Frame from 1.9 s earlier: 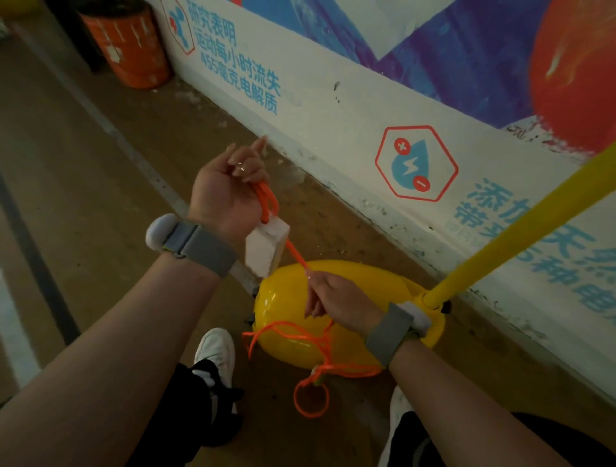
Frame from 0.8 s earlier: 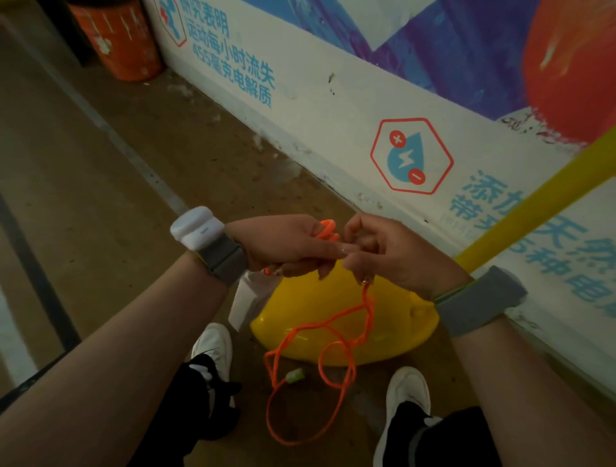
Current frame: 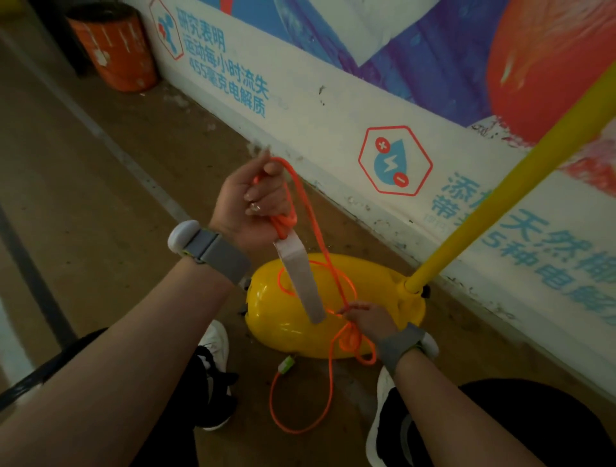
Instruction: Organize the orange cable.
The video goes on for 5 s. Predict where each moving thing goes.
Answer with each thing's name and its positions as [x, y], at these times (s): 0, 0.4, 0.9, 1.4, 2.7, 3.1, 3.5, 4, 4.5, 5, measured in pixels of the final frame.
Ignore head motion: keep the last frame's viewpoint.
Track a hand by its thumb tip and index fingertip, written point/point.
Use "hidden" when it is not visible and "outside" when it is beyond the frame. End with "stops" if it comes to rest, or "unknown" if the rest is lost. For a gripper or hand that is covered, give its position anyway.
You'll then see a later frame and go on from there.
orange extension cable with white socket and green plug: [322, 248] [302, 263] [270, 326] [295, 363] [258, 337] [279, 369] [293, 378] [281, 378] [264, 354] [271, 411]
left hand: [278, 154]/[278, 173] [261, 187]/[266, 212] [176, 279]/[186, 307] [313, 384]/[311, 375] [206, 295]/[217, 312] [270, 321]/[271, 345] [292, 349]/[277, 370] [274, 326]/[272, 352] [200, 276]/[209, 292] [289, 352]/[284, 374]
right hand: [343, 313]/[338, 312] [325, 358]/[324, 336] [342, 381]/[350, 381] [294, 383]/[292, 374] [343, 401]/[340, 408] [329, 359]/[338, 361] [308, 366]/[326, 342] [298, 373]/[300, 388] [383, 376]/[382, 381] [314, 344]/[306, 336]

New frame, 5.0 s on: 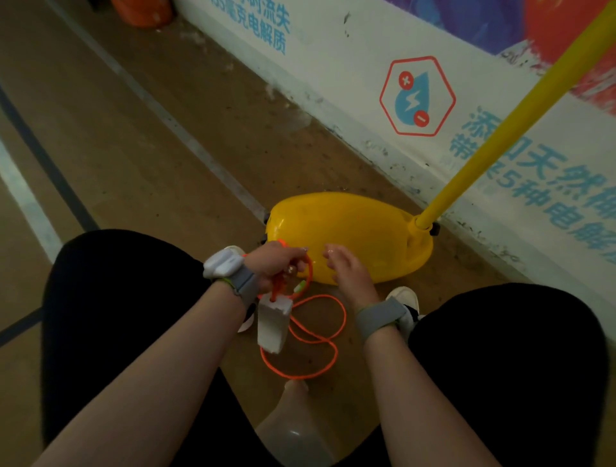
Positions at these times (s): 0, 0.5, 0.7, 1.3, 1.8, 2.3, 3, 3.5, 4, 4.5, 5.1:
orange extension cable with white socket and green plug: [294, 294] [304, 301] [299, 292] [312, 304] [311, 268] [298, 245] [308, 271] [308, 299] [322, 285] [298, 260] [322, 274]
left hand: [309, 251]/[305, 265] [333, 253]/[322, 274] [337, 259]/[326, 282] [332, 255]/[327, 274] [313, 209]/[312, 225] [261, 175]/[273, 179] [323, 243]/[320, 275] [334, 253]/[313, 273] [321, 217]/[324, 242] [255, 181]/[268, 184] [334, 255]/[314, 286]
right hand: [331, 247]/[324, 244] [320, 260]/[326, 256] [318, 264]/[306, 252] [325, 251]/[323, 259] [326, 246]/[317, 279] [322, 270]/[316, 292] [331, 236]/[333, 261] [333, 238]/[312, 262] [335, 246]/[324, 276] [306, 289]/[310, 300] [322, 277]/[322, 263]

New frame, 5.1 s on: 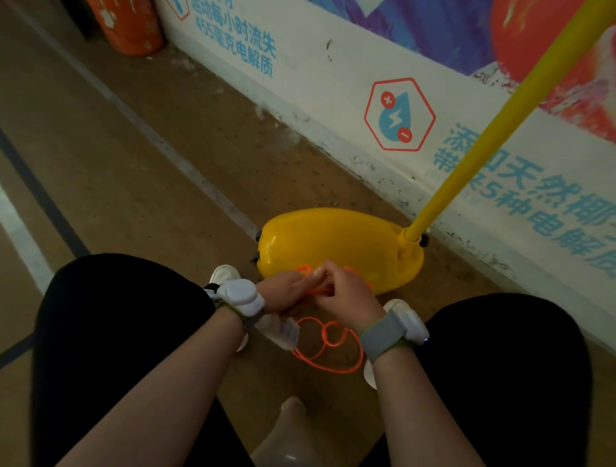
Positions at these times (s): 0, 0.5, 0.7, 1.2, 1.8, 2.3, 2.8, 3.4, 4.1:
orange extension cable with white socket and green plug: [313, 292] [306, 286] [301, 296] [288, 266] [276, 248] [304, 278] [280, 265] [300, 299] [295, 279]
left hand: [323, 272]/[305, 304] [324, 287]/[308, 312] [314, 264]/[308, 294] [265, 215]/[274, 238] [239, 209]/[251, 227] [284, 234]/[294, 257] [248, 227]/[260, 243] [294, 248]/[297, 265] [284, 229]/[290, 248]
right hand: [312, 295]/[313, 280] [336, 284]/[331, 274] [327, 287]/[332, 270] [328, 294]/[328, 302] [367, 299]/[368, 318] [353, 282]/[341, 274] [344, 269]/[339, 285] [331, 261]/[330, 252] [312, 278]/[310, 311]

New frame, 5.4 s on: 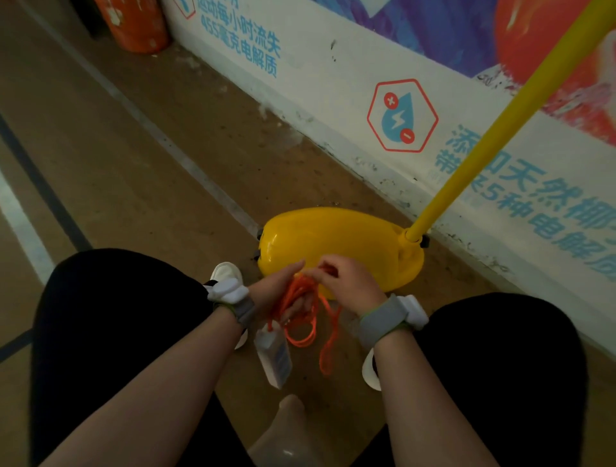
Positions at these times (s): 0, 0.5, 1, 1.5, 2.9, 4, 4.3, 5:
orange extension cable with white socket and green plug: [298, 294] [308, 295] [297, 259] [270, 263] [306, 291] [299, 277] [299, 280] [287, 262]
left hand: [311, 263]/[308, 309] [308, 265]/[305, 287] [282, 222]/[295, 238] [261, 220]/[274, 224] [320, 288]/[299, 302] [287, 232]/[297, 260] [292, 237]/[297, 264] [264, 218]/[273, 236]
right hand: [302, 269]/[315, 277] [335, 260]/[329, 270] [339, 260]/[329, 283] [282, 301]/[286, 305] [345, 279]/[346, 251] [331, 257]/[311, 269] [322, 268]/[322, 279] [317, 280]/[309, 293]

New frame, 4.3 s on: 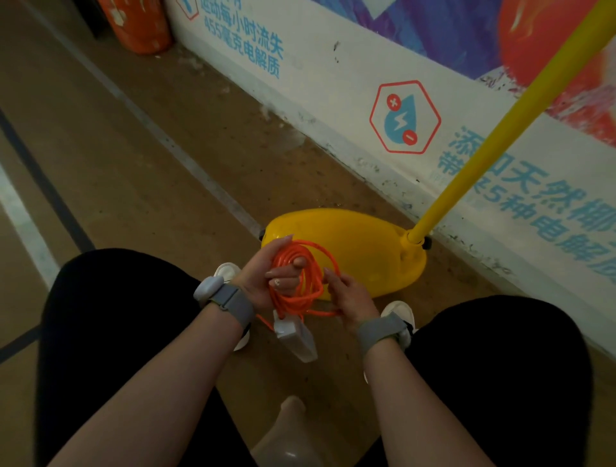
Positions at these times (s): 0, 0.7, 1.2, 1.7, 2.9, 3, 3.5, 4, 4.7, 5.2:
orange extension cable with white socket and green plug: [302, 281] [290, 263] [251, 244] [316, 303] [296, 302] [294, 310] [315, 305] [310, 282] [294, 260] [263, 257]
left hand: [295, 239]/[301, 265] [268, 219]/[276, 237] [283, 233]/[279, 262] [334, 298]/[318, 308] [322, 258]/[318, 303] [332, 267]/[319, 298] [331, 293]/[322, 310] [313, 250]/[311, 263] [278, 228]/[284, 241] [251, 222]/[258, 242]
right hand: [325, 269]/[325, 281] [320, 282]/[311, 294] [276, 304]/[278, 308] [320, 259]/[334, 265] [300, 290]/[313, 284] [302, 289]/[313, 284] [322, 268]/[326, 263] [336, 251]/[312, 280] [331, 261]/[312, 297] [295, 291]/[295, 293]

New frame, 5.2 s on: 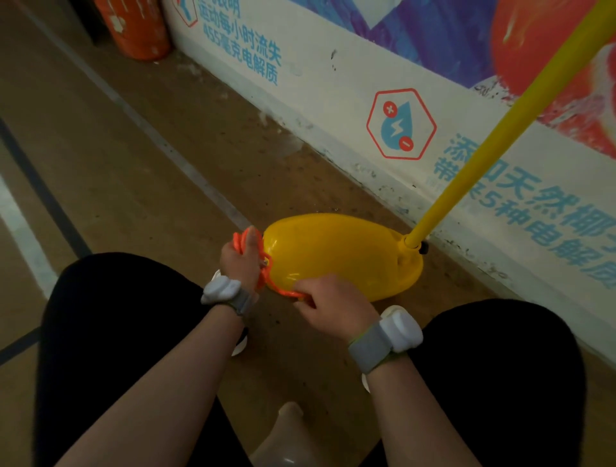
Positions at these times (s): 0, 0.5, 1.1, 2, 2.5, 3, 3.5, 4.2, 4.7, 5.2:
orange extension cable with white socket and green plug: [262, 262] [285, 252] [309, 278] [312, 281] [305, 278] [311, 275] [312, 275] [311, 266] [310, 266] [315, 265]
left hand: [250, 227]/[257, 246] [287, 250]/[298, 257] [286, 245]/[299, 261] [296, 247]/[307, 262] [299, 249]/[300, 264] [299, 248]/[300, 263] [298, 248]/[307, 256] [299, 242]/[303, 252] [297, 242]/[314, 251] [304, 241]/[324, 252]
right hand: [294, 295]/[294, 298] [279, 268]/[270, 254] [352, 220]/[350, 223] [409, 229]/[371, 245] [368, 244]/[341, 257] [340, 263]/[328, 260] [339, 268]/[330, 263] [321, 268]/[308, 265] [323, 271]/[302, 271] [314, 276]/[298, 271]

